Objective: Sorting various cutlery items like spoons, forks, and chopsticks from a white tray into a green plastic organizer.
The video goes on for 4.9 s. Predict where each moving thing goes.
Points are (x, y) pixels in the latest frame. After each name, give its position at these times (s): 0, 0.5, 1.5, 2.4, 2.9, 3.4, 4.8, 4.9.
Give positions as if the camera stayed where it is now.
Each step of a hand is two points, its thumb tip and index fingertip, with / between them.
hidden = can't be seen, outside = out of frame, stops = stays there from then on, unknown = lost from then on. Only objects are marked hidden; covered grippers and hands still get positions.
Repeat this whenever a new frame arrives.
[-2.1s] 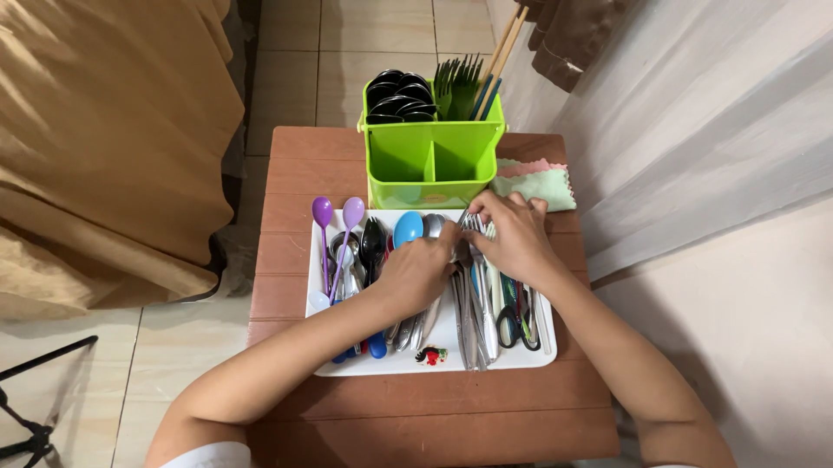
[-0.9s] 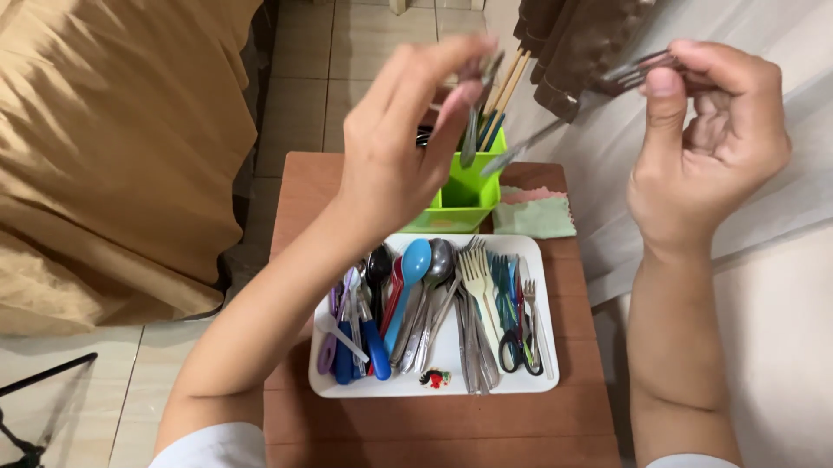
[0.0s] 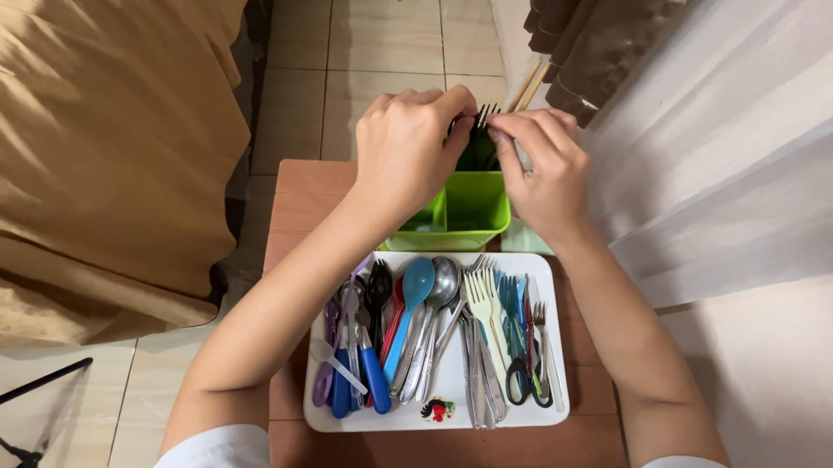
steel spoon: hidden hidden hidden hidden hidden (444, 274) (406, 160) (408, 158)
steel spoon: (432, 319) (432, 319) (432, 319) (432, 319) (438, 307) (467, 243) (428, 164) (426, 164)
left hand: (458, 116)/(455, 115) (450, 124)/(456, 109) (418, 277)/(411, 229) (432, 281)/(437, 247) (429, 281)/(431, 239) (446, 235)/(447, 210) (392, 160)/(417, 163) (390, 164)/(412, 165)
right hand: (498, 134)/(492, 121) (486, 142)/(490, 117) (432, 287)/(443, 231) (447, 281)/(464, 249) (459, 265)/(463, 251) (505, 212)/(513, 195) (462, 143)/(445, 133) (457, 148)/(442, 141)

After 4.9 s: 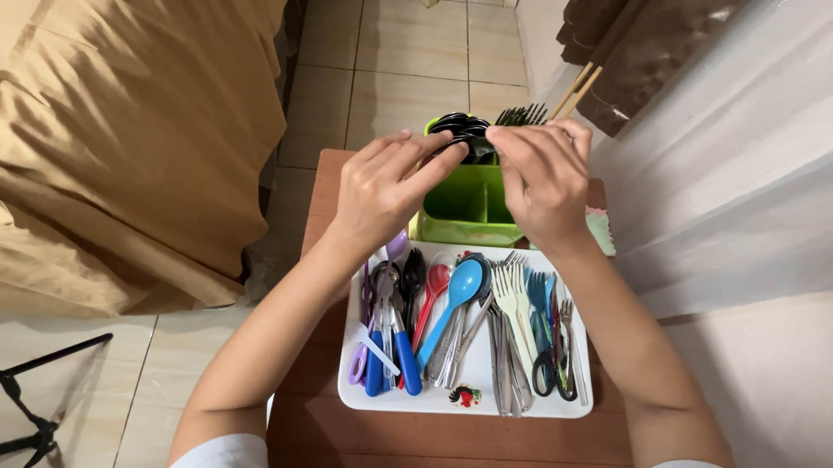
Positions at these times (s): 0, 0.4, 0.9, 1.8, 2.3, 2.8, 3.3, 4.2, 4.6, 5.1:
light blue plastic spoon: (449, 312) (449, 312) (449, 312) (449, 312) (441, 310) (429, 305) (429, 324) (444, 332) (459, 319) (439, 325)
left hand: (439, 145)/(457, 148) (437, 161)/(464, 152) (428, 186)/(444, 147) (459, 289)/(461, 243) (450, 276)/(457, 237) (430, 259)/(432, 243) (444, 261)/(448, 251) (449, 259)/(455, 253) (446, 262)/(453, 251) (448, 257)/(452, 242)
right hand: (498, 136)/(487, 128) (488, 163)/(478, 143) (471, 214)/(483, 165) (474, 286)/(483, 240) (466, 286)/(472, 242) (466, 276)/(472, 244) (467, 274)/(465, 244) (469, 270)/(479, 251) (474, 280)/(477, 248) (475, 281)/(482, 251)

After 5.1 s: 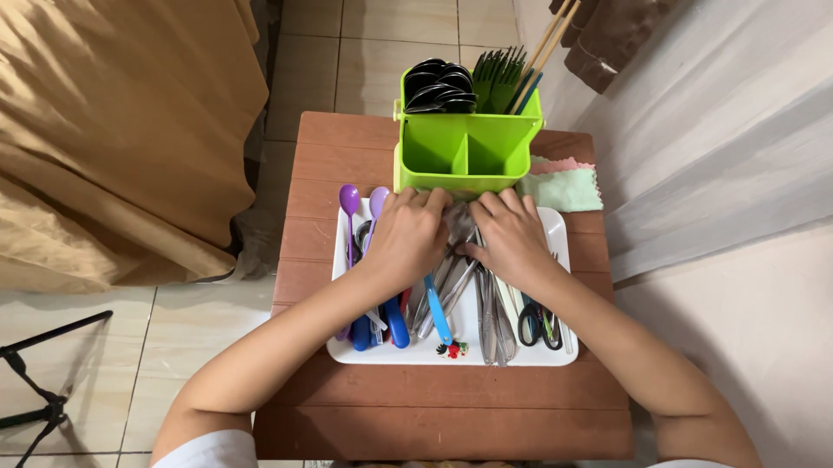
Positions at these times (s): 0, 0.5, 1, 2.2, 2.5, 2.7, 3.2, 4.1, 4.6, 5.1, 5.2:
steel spoon: (442, 260) (453, 226) (444, 139) (435, 75) hidden hidden hidden hidden hidden hidden hidden
steel spoon: (458, 279) (466, 270) (498, 189) (469, 94) hidden hidden hidden hidden hidden hidden hidden
light blue plastic spoon: (431, 291) (417, 282) stops
left hand: (440, 224)/(444, 208) (444, 200)/(470, 175) (423, 115)/(436, 84) (429, 78)/(452, 88) (431, 72)/(457, 79) (417, 66)/(450, 69) (410, 81)/(430, 77) (415, 92)/(434, 88) (422, 123)/(433, 81) (419, 135)/(413, 100) (419, 133)/(410, 107)
right hand: (469, 249)/(476, 218) (489, 217)/(485, 211) (538, 140)/(531, 106) (481, 100)/(463, 96) (468, 109)/(455, 100) (471, 109)/(457, 91) (475, 110)/(458, 79) (440, 105)/(448, 93) (440, 94)/(438, 98) (417, 113)/(433, 112) (414, 113)/(434, 114)

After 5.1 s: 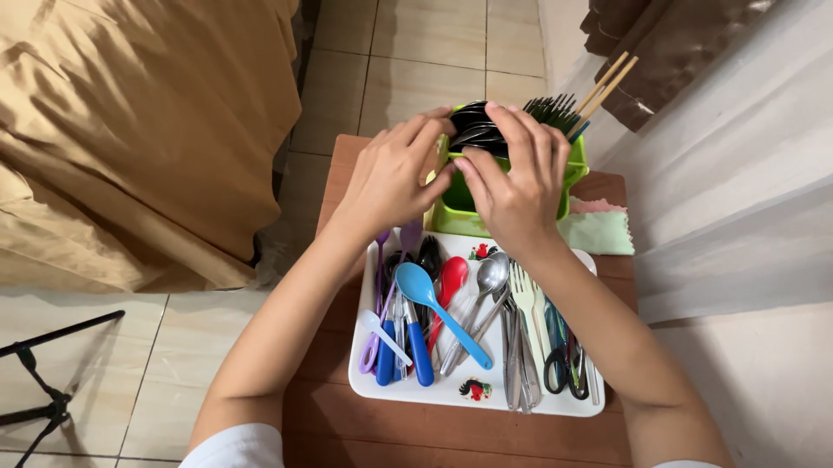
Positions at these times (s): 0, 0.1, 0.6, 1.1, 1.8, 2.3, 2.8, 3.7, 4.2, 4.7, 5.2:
steel spoon: (475, 308) (475, 308) (475, 308) (475, 308) (475, 308) hidden hidden (464, 306) (463, 291) (543, 217) (609, 106)
left hand: (453, 169)/(450, 136) (452, 167)/(446, 142) (449, 163)/(446, 142) (447, 185)/(448, 121) (470, 258)/(473, 208) (488, 279)/(498, 247) (477, 266)/(477, 246) (455, 263)/(464, 249) (442, 257)/(447, 252) (470, 199)/(497, 167) (495, 176)/(504, 110)
right hand: (454, 151)/(469, 149) (451, 149)/(469, 151) (451, 144)/(471, 152) (461, 172)/(460, 148) (495, 258)/(512, 210) (507, 283)/(523, 246) (496, 281)/(507, 249) (479, 283)/(485, 259) (481, 270)/(470, 254) (584, 175)/(584, 165) (676, 82)/(664, 57)

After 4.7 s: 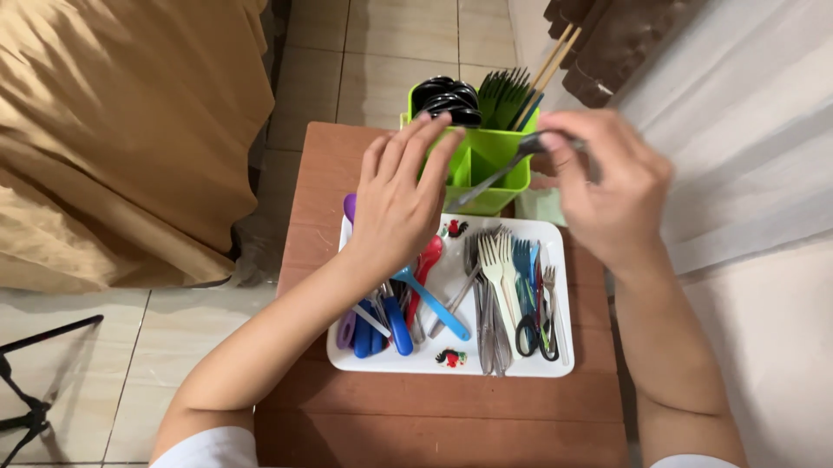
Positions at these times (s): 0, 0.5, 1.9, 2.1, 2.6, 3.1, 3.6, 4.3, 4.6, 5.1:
steel spoon: (505, 169) (550, 40) hidden hidden hidden hidden hidden hidden hidden hidden
steel fork: (453, 304) (453, 304) (453, 304) (453, 304) (453, 304) (453, 304) (453, 304) (453, 297) (461, 268) (469, 243)
left hand: (440, 160)/(462, 126) (466, 143)/(468, 76) (471, 183)/(480, 122) (487, 227)/(493, 169) (476, 244)/(490, 210) (473, 257)/(477, 227) (473, 255)/(493, 221) (465, 250)/(479, 217) (461, 240)/(473, 207) (467, 206)/(487, 181)
right hand: (544, 132)/(542, 122) (615, 34)/(598, 6) (483, 175)/(502, 111) (495, 223)/(512, 164) (498, 258)/(508, 212) (487, 263)/(490, 223) (487, 251)/(495, 218) (504, 247)/(502, 232) (474, 253)/(498, 244) (487, 232)/(490, 233)

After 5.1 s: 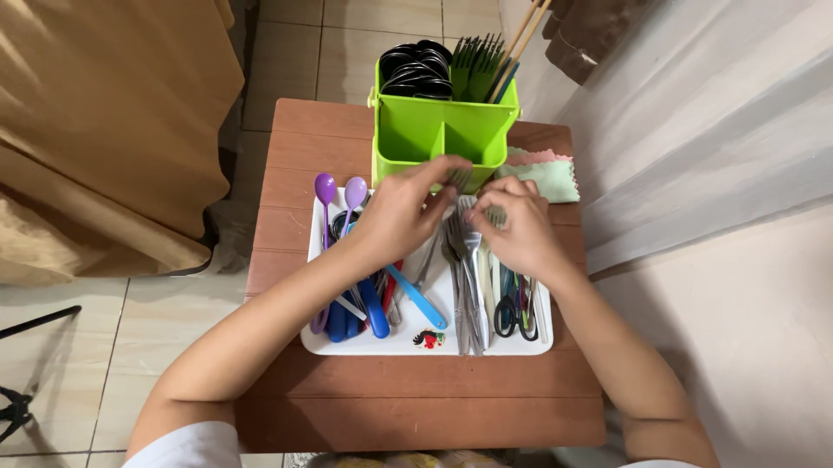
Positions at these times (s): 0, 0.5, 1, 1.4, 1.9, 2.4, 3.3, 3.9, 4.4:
steel fork: (437, 234) hidden outside outside hidden hidden hidden hidden hidden
steel fork: (476, 266) (561, 94) (523, 55) (497, 54) hidden hidden hidden hidden hidden
steel fork: hidden (457, 282) (457, 282) (457, 282) (457, 282) (457, 282) (457, 282) (452, 275) (439, 270)
steel fork: hidden (468, 282) (468, 282) (468, 282) (468, 282) (468, 282) (466, 277) (474, 263) (488, 248)
left hand: (449, 189)/(470, 161) (495, 29)/outside (490, 12)/outside (468, 51)/(464, 53) (482, 73)/(485, 50) (456, 193)/(458, 191) (444, 235)/(442, 207) (464, 244)/(456, 204) (449, 224)/(448, 199)
right hand: (473, 215)/(476, 216) (602, 37)/(656, 2) (539, 26)/(558, 4) (494, 79)/(490, 55) (498, 93)/(503, 60) (474, 199)/(477, 193) (460, 231)/(473, 215) (484, 211)/(486, 195) (488, 209)/(489, 192)

